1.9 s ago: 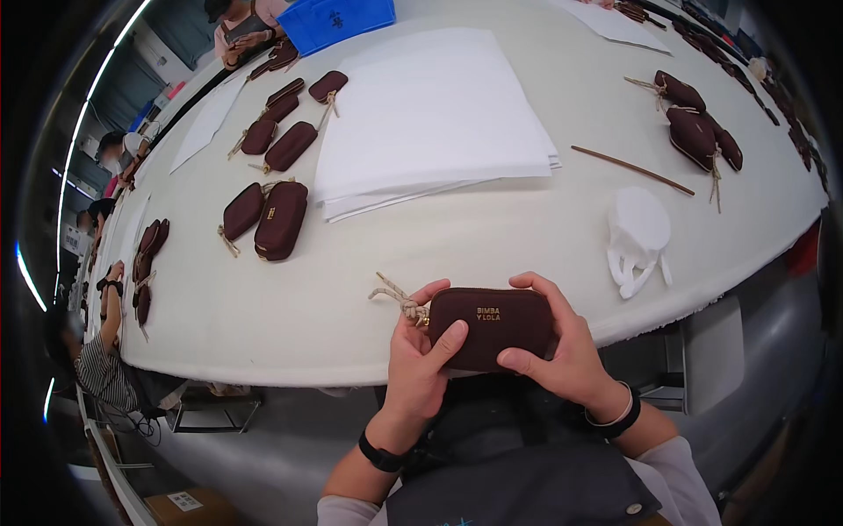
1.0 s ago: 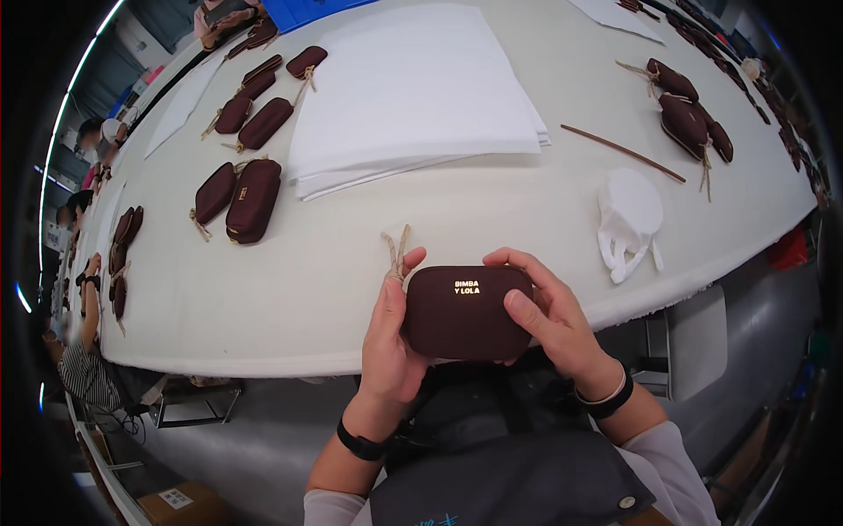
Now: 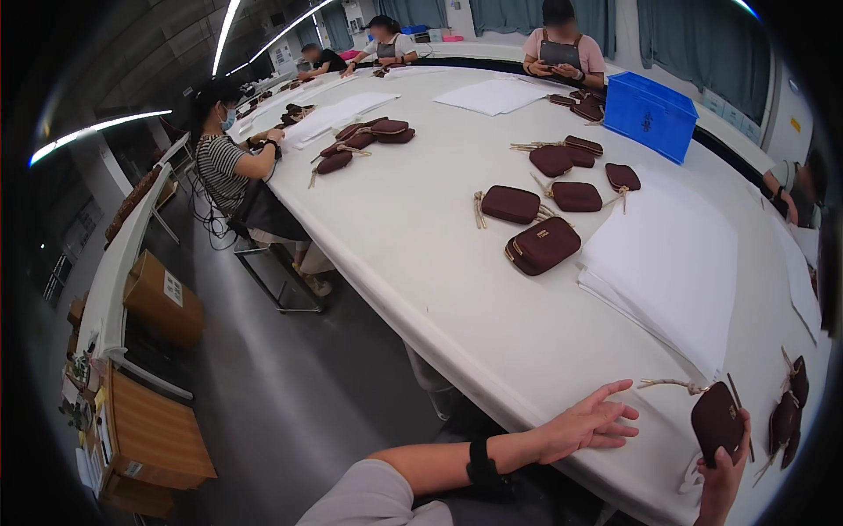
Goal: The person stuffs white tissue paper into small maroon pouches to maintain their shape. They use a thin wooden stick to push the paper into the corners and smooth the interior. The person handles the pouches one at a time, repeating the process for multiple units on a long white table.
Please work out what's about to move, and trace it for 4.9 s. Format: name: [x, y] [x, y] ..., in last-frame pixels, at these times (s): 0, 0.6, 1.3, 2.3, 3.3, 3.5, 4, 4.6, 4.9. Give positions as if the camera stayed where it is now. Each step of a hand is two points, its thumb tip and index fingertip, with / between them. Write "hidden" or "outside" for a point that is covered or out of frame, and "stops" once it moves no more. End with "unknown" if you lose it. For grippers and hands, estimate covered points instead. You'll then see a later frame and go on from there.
maroon zip pouch with gold logo: [717, 422] [780, 362] stops
maroon zip pouch with gold logo: [544, 245] [544, 245] [542, 251] [563, 334] stops
maroon zip pouch with red lining: hidden hidden hidden [605, 435] [608, 462] [606, 460] [597, 444] [570, 400] [574, 409]
left hand: [622, 401]/[630, 387] [581, 393]/[599, 347] [529, 287]/[526, 253] [566, 432]/[606, 444] [567, 459]/[585, 465] [571, 465]/[598, 461] [568, 486]/[598, 468] [546, 429]/[572, 430] [550, 444]/[572, 439]
right hand: [722, 449]/[744, 407] [676, 482]/[701, 450] [646, 524]/[672, 486] [611, 459]/[640, 431] [637, 466]/[653, 456] [626, 470]/[643, 456] [612, 466]/[626, 450] [634, 487]/[654, 457] [659, 360]/[679, 313]

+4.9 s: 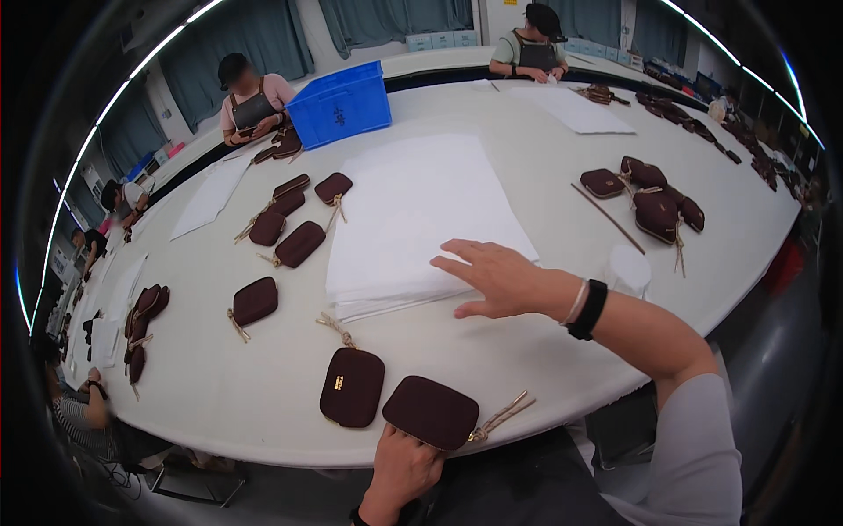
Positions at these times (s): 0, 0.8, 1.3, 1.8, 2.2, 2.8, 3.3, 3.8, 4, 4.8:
maroon zip pouch with red lining: [431, 412] [431, 411] [395, 402] [379, 413] [367, 392] [487, 416] [488, 425] [469, 396] [487, 415] [517, 389]
white tissue paper sheet: [424, 217] [404, 219] [475, 328] [463, 321] [467, 311] [437, 308] [443, 335] [471, 287] [453, 300] [432, 305]
left hand: [443, 450]/[455, 432] [449, 450]/[451, 434] [432, 423]/[424, 430] [374, 402]/[376, 417] [355, 408]/[351, 397] [466, 441]/[491, 416] [467, 447]/[489, 423] [457, 423]/[453, 371] [505, 445]/[484, 386] [497, 415]/[507, 408]
right hand: [460, 311]/[441, 261] [440, 243]/[434, 243] [529, 419]/[512, 361] [536, 375]/[537, 356] [563, 346]/[558, 348] [509, 381]/[494, 334] [500, 414]/[479, 364] [504, 374]/[499, 317] [478, 394]/[468, 336] [510, 327]/[492, 291]

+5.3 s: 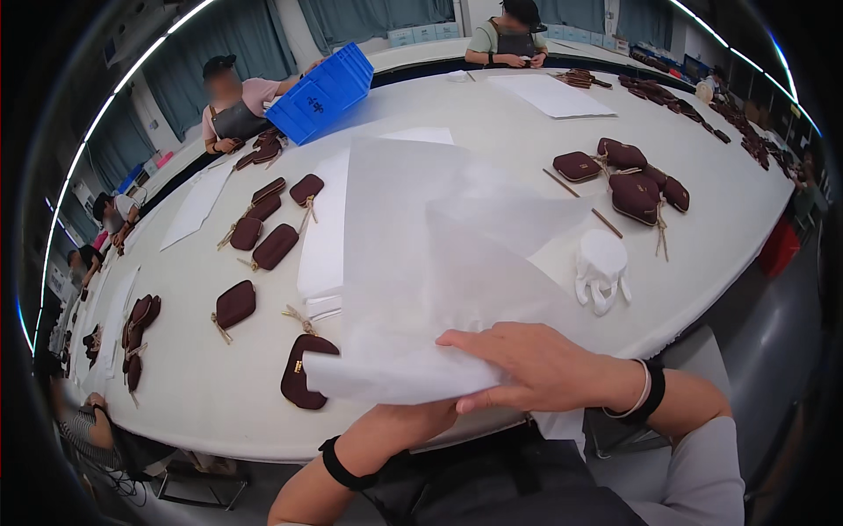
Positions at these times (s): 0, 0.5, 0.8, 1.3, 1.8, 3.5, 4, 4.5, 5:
maroon zip pouch with red lining: hidden hidden hidden hidden [499, 400] [493, 391] [505, 408] [488, 407] [480, 429]
white tissue paper sheet: [441, 270] [412, 321] [421, 300] [446, 278] [478, 298] [492, 265] [522, 281] [472, 284] [467, 343]
left hand: [465, 392]/[482, 366] [452, 405]/[459, 377] [454, 423]/[463, 393] [447, 412]/[445, 379] [455, 412]/[467, 391] [468, 400]/[468, 390] [488, 403]/[493, 388] [468, 401]/[476, 391] [448, 398]/[462, 377]
right hand: [471, 392]/[447, 341] [496, 371]/[460, 367] [486, 393]/[480, 390] [482, 393]/[450, 373] [496, 397]/[471, 378] [515, 412]/[488, 369] [506, 445]/[499, 407] [506, 437]/[487, 407] [495, 454]/[479, 431]

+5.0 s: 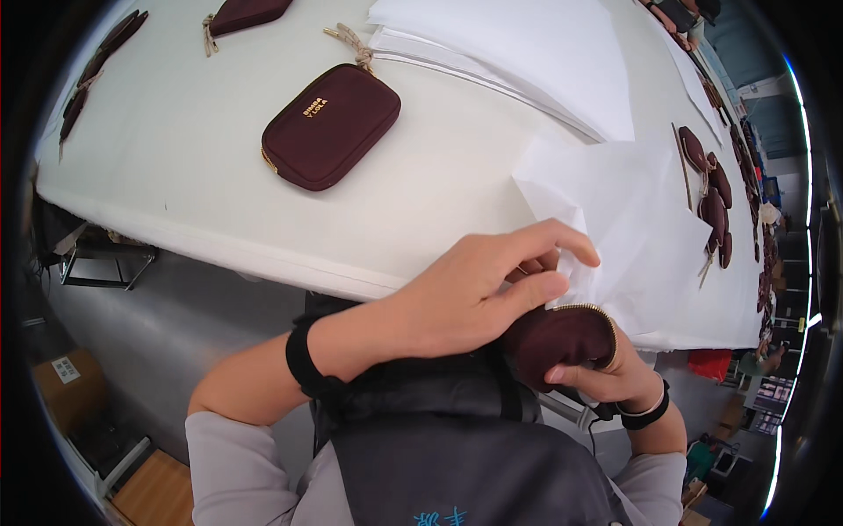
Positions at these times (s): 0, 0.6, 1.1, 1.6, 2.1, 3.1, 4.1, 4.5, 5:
maroon zip pouch with red lining: [560, 343] [574, 398] [511, 429] [514, 448] [525, 431] [526, 271] [577, 224] [577, 228] [543, 289]
white tissue paper sheet: [613, 230] [621, 289] [591, 328] [619, 366] [620, 334] [572, 146] [530, 272] [614, 182] [611, 158]
left hand: [564, 286]/[585, 267] [575, 410]/[586, 387] [554, 352]/[557, 353] [592, 349]/[574, 376] [588, 318]/[577, 343] [544, 334]/[596, 258] [556, 291]/[562, 269] [530, 263]/[541, 244] [525, 262]/[522, 234]
right hand: [544, 378]/[533, 336] [531, 429]/[525, 404] [505, 452]/[480, 434] [513, 464]/[486, 449] [519, 463]/[494, 438] [509, 289]/[512, 271] [583, 297]/[597, 280] [606, 303]/[628, 276] [579, 306]/[596, 296]

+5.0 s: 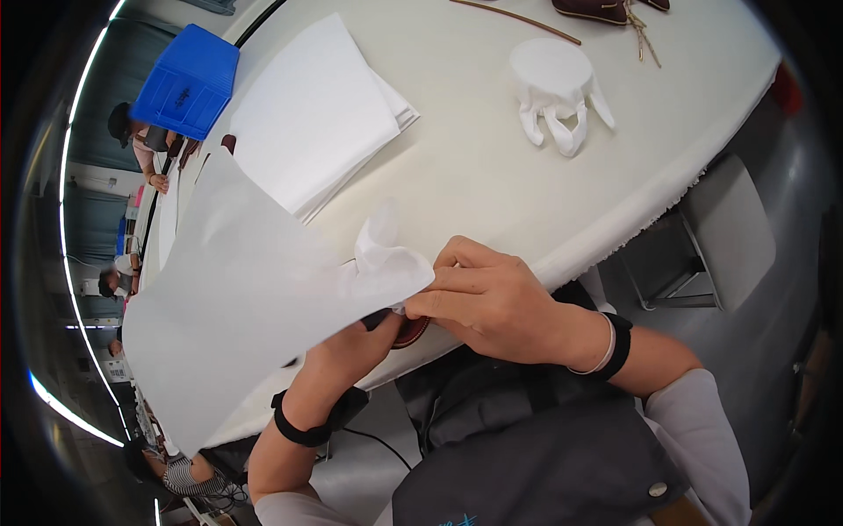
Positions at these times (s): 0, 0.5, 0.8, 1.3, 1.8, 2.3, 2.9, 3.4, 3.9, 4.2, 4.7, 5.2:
maroon zip pouch with red lining: [402, 325] [380, 304] [369, 292] [376, 280] [377, 269] [399, 264] [459, 412] [467, 394] [446, 328] [409, 326] [450, 239] [480, 271]
white tissue paper sheet: [263, 296] [293, 266] [225, 305] [280, 326] [259, 252] [270, 262] [350, 339] [369, 333] [292, 262] [263, 247] [287, 196] [260, 199]
left hand: [399, 306]/[384, 291] [357, 321]/[353, 313] [356, 350]/[350, 338] [343, 339]/[337, 323] [337, 312]/[334, 292] [318, 282]/[345, 281] [426, 428]/[446, 389] [428, 405]/[454, 368] [445, 347]/[459, 325] [373, 324]/[419, 288] [422, 341]/[433, 248] [425, 474]/[415, 407]
right hand: [433, 313]/[419, 305] [417, 330]/[409, 316] [387, 379]/[378, 365] [369, 358]/[369, 344] [369, 329]/[357, 313] [355, 351]/[350, 331] [435, 357]/[420, 340] [429, 284]/[448, 351] [372, 162]/[384, 244] [330, 145]/[358, 213] [406, 132]/[392, 77] [495, 125]/[480, 85]

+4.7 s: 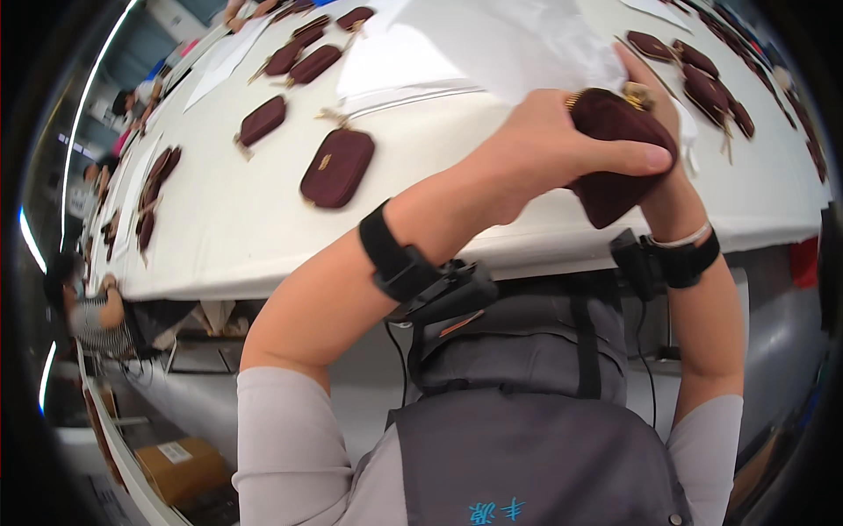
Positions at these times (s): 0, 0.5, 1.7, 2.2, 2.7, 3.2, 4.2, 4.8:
maroon zip pouch with red lining: [619, 155] [636, 184] [463, 192] [468, 188] [494, 207] [483, 263] [469, 263] [467, 240]
white tissue paper sheet: [514, 46] [487, 31] [474, 66] [483, 76] [513, 93] [489, 149] [488, 166] [454, 177]
left hand: [667, 164]/[637, 141] [648, 279]/[640, 216] [521, 187]/[474, 188] [523, 165]/[499, 186] [459, 219]/[465, 188] [453, 274]/[458, 257] [460, 272]/[455, 268] [455, 246]/[449, 225]
right hand: [608, 81]/[607, 49] [658, 118]/[648, 94] [551, 185]/[532, 178] [532, 221]/[522, 192] [535, 214]/[494, 172] [510, 269]/[497, 262] [499, 240]/[482, 228] [482, 249]/[486, 247]

